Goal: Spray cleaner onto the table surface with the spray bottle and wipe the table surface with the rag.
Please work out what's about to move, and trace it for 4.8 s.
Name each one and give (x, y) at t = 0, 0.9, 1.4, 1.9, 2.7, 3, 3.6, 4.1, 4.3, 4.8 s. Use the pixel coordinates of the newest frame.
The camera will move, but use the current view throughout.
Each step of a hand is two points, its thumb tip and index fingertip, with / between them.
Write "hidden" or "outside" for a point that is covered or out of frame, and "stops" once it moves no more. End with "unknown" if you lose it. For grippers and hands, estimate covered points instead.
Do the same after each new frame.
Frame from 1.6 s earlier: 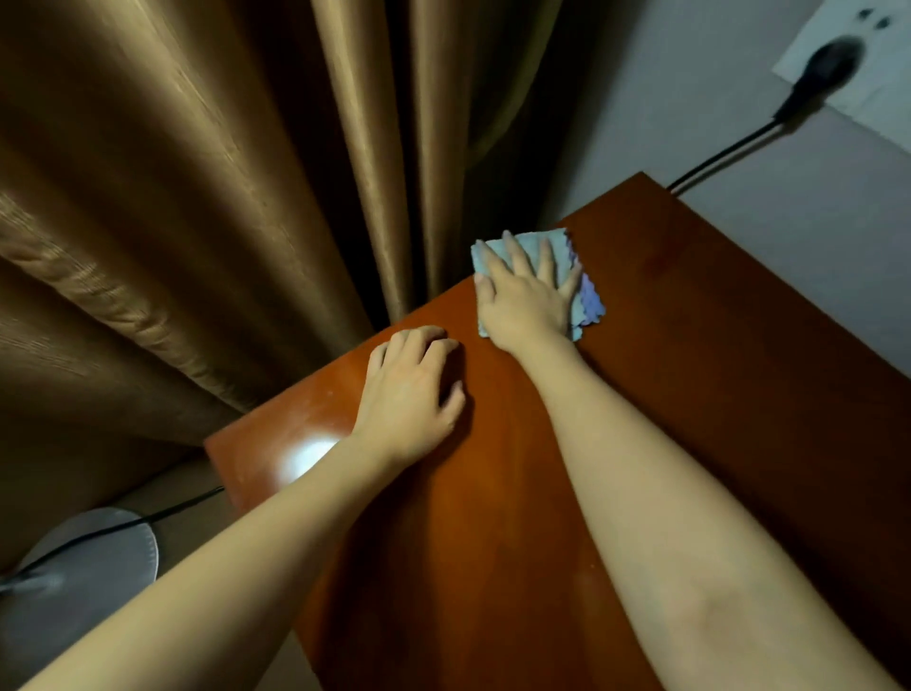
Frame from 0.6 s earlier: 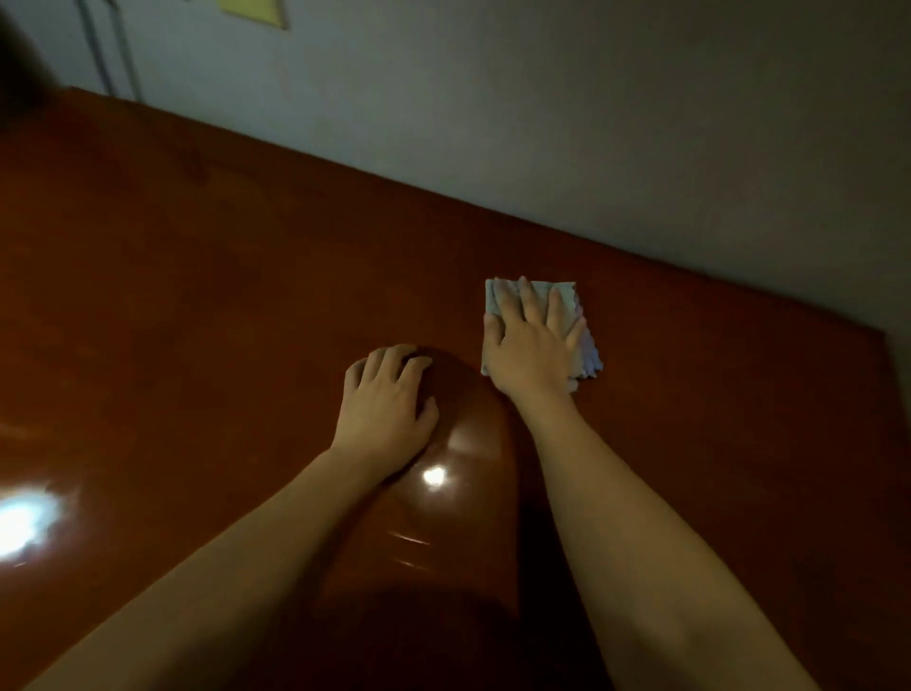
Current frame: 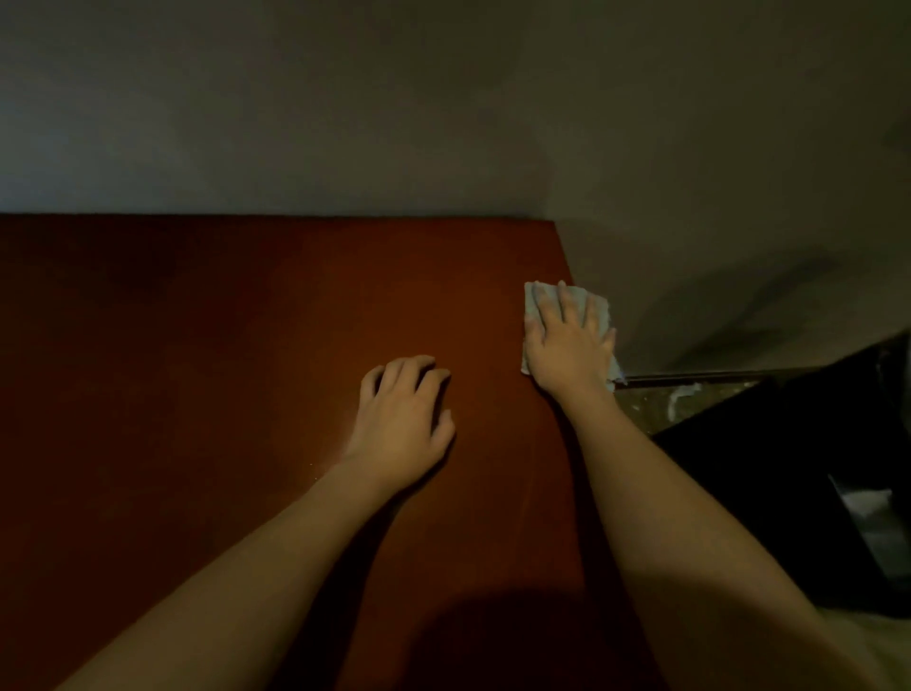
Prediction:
light blue and purple rag: (569, 332) (354, 364) outside outside outside outside (360, 371) (553, 363) (572, 364) (584, 430)
left hand: (453, 401)/(448, 361) (220, 425)/(227, 377) outside outside outside outside (210, 488)/(186, 435) (403, 470)/(386, 420) (457, 475)/(438, 431) (397, 482)/(389, 431)
right hand: (533, 312)/(540, 280) (294, 354)/(306, 307) outside outside outside outside (305, 370)/(308, 324) (505, 353)/(507, 315) (529, 354)/(533, 315) (530, 409)/(545, 364)

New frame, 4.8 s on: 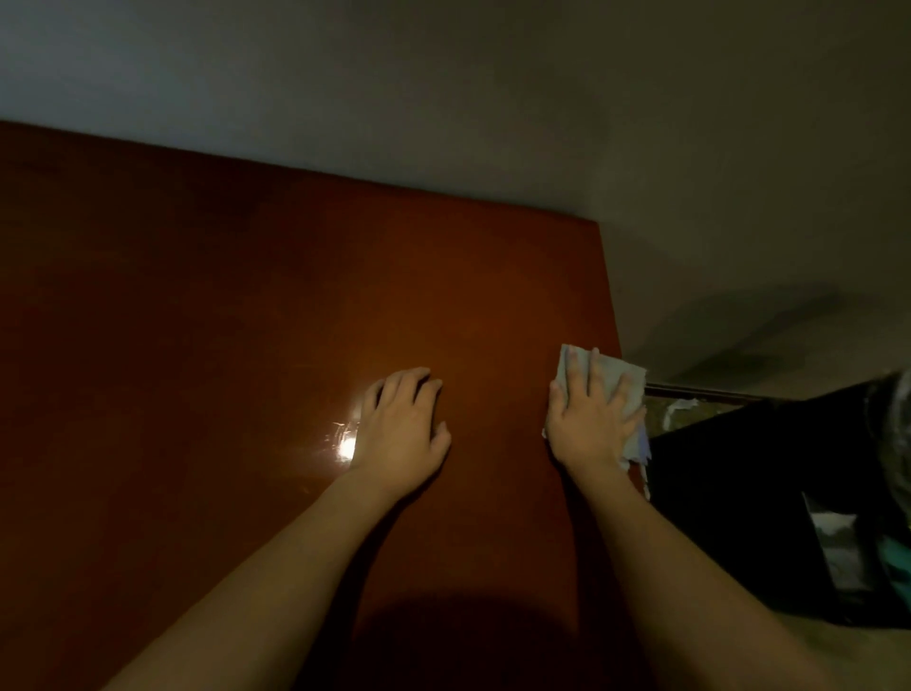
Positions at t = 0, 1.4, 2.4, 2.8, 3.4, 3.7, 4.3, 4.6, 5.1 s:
light blue and purple rag: (601, 405) outside outside (40, 320) (505, 379) (602, 406) (621, 446) (553, 435) (213, 360)
left hand: (444, 419)/(437, 379) outside outside outside (409, 433)/(391, 383) (516, 460)/(500, 404) (472, 487)/(458, 432) (416, 476)/(401, 420) (77, 447)/(67, 395)
right hand: (557, 380)/(575, 345) outside outside outside (460, 366)/(471, 328) (566, 388)/(580, 353) (580, 430)/(594, 387) (501, 420)/(512, 375) (145, 366)/(152, 312)

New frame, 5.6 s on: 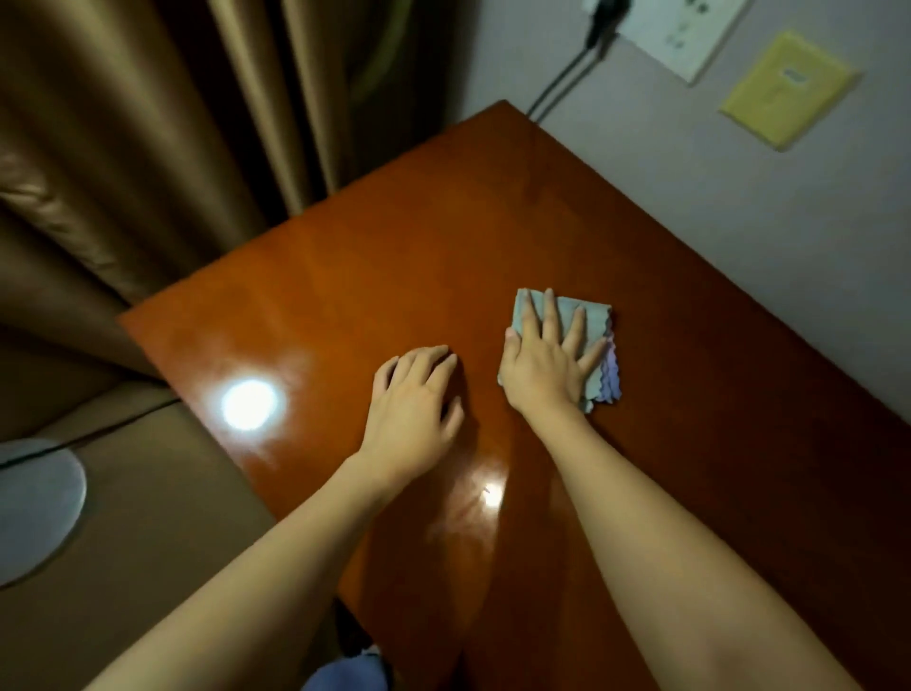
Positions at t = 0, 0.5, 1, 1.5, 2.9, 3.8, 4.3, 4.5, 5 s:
light blue and purple rag: (561, 346) (392, 228) (350, 245) (504, 391) outside outside (520, 406) (425, 324) (307, 238)
left hand: (458, 391)/(455, 348) (298, 290)/(305, 264) (291, 318)/(284, 281) (413, 452)/(391, 396) outside outside (408, 448)/(396, 394) (312, 372)/(296, 325) (204, 332)/(188, 294)
right hand: (511, 325)/(528, 284) (343, 214)/(355, 173) (292, 241)/(304, 196) (449, 384)/(464, 333) outside outside/(844, 662) (459, 387)/(487, 340) (364, 314)/(386, 266) (248, 233)/(259, 193)

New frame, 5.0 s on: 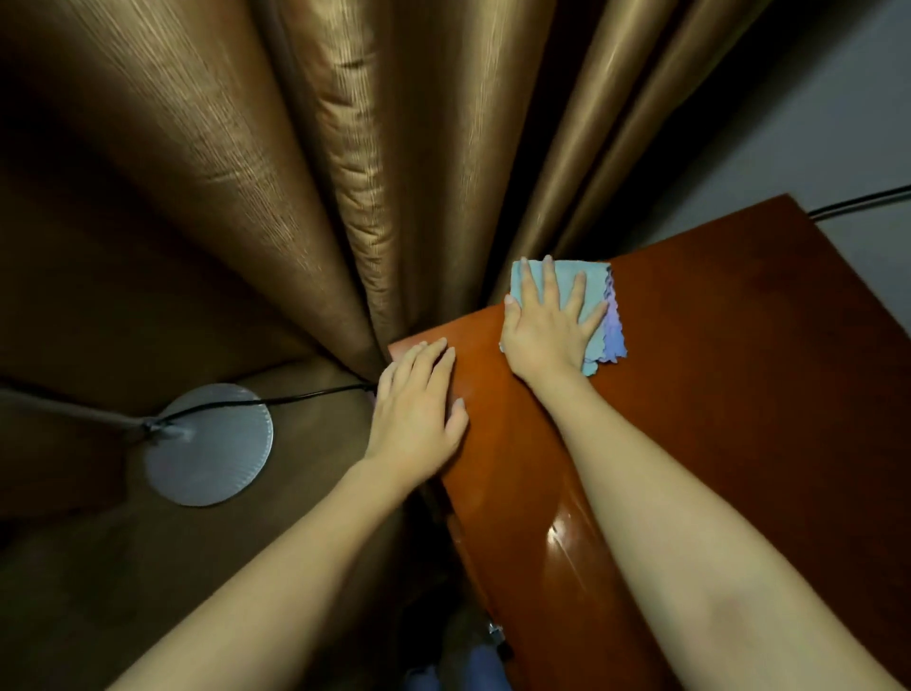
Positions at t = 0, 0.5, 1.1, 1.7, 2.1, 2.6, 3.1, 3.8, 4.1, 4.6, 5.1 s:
light blue and purple rag: (564, 312) (567, 362) outside outside outside outside outside outside (652, 537) (499, 344) (506, 399)
left hand: (465, 390)/(450, 341) (486, 427)/(468, 375) outside outside outside outside outside (627, 661)/(625, 585) (534, 515)/(523, 454) (411, 404)/(401, 367) (409, 437)/(394, 385)
right hand: (513, 294)/(529, 254) (514, 354)/(524, 309) outside outside outside outside outside (691, 666)/(734, 616) (585, 507)/(618, 456) (440, 339)/(451, 292) (449, 398)/(455, 347)

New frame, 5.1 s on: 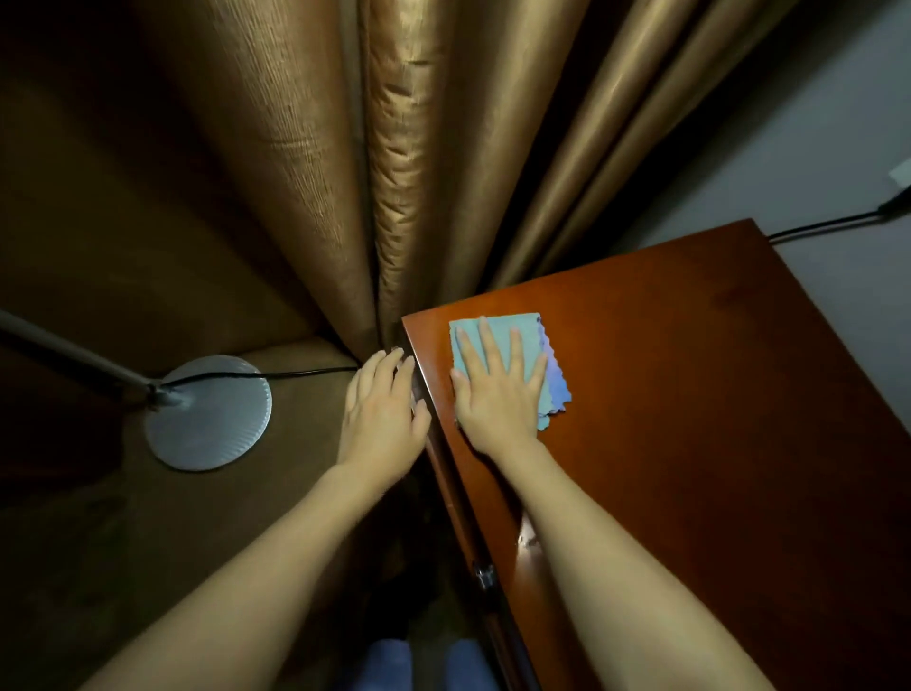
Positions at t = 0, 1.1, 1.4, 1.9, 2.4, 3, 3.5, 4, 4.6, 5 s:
light blue and purple rag: (507, 369) outside outside outside outside outside (485, 408) (450, 335) (553, 603) outside
left hand: (419, 397)/(407, 351) outside outside outside outside (519, 683)/(511, 607) (360, 466)/(347, 412) (344, 411)/(333, 364) (456, 560)/(448, 496) outside
right hand: (457, 364)/(463, 322) outside outside outside outside outside/(617, 648) (425, 399)/(444, 352) (395, 338)/(395, 293) (496, 612)/(501, 554) outside

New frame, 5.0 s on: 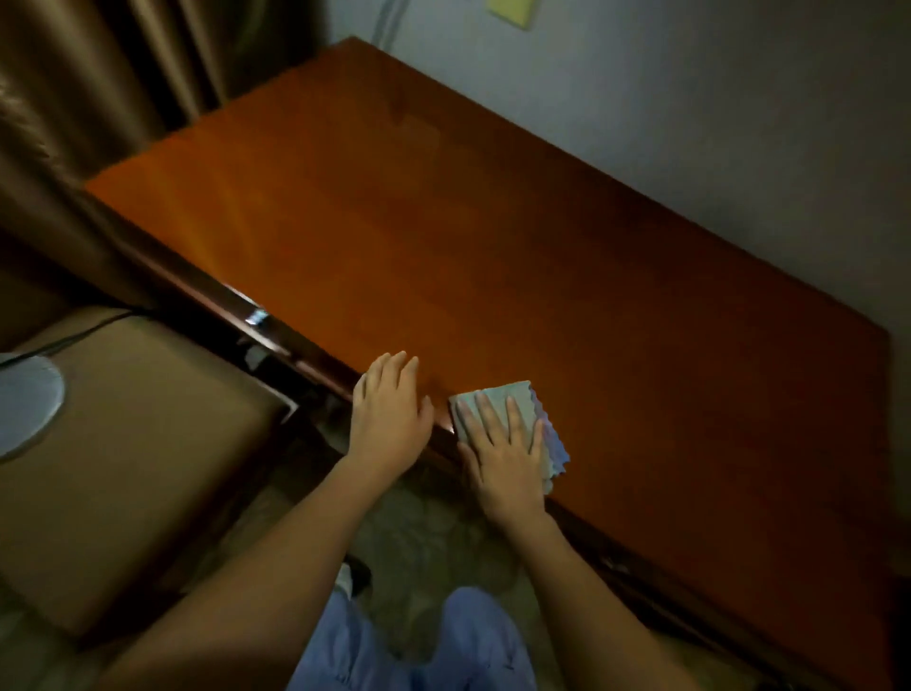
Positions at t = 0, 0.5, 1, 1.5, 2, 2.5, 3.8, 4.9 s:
light blue and purple rag: (507, 433) (841, 669) outside outside hidden outside outside outside
left hand: (429, 385)/(412, 345) (708, 556)/(700, 501) (864, 648)/(857, 582) outside outside outside outside outside
right hand: (462, 434)/(464, 396) (759, 617)/(738, 587) outside/(874, 669) outside outside outside outside outside

